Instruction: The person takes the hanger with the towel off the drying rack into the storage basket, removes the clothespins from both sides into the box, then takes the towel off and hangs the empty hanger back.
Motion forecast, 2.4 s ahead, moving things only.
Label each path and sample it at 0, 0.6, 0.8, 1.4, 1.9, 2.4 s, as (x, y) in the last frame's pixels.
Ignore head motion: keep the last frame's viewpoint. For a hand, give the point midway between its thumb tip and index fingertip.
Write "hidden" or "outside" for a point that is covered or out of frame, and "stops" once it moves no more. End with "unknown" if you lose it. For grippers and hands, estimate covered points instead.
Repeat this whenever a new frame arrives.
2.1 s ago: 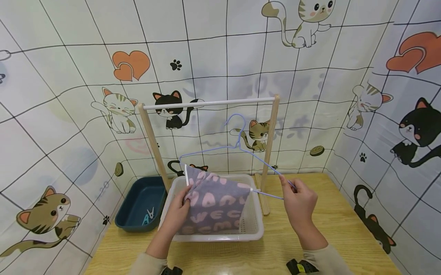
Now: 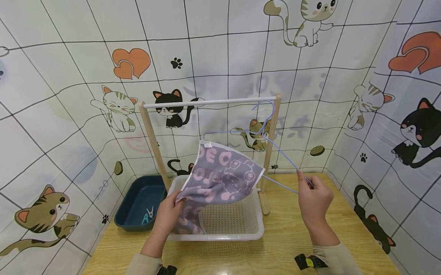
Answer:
light blue wire hanger: (258, 148) (250, 144) (240, 142) (224, 137) (217, 142) (221, 142)
purple towel with pink pattern: (219, 180) (216, 212) stops
right hand: (304, 180) (297, 176) (287, 171) (269, 158) (261, 161) (261, 160)

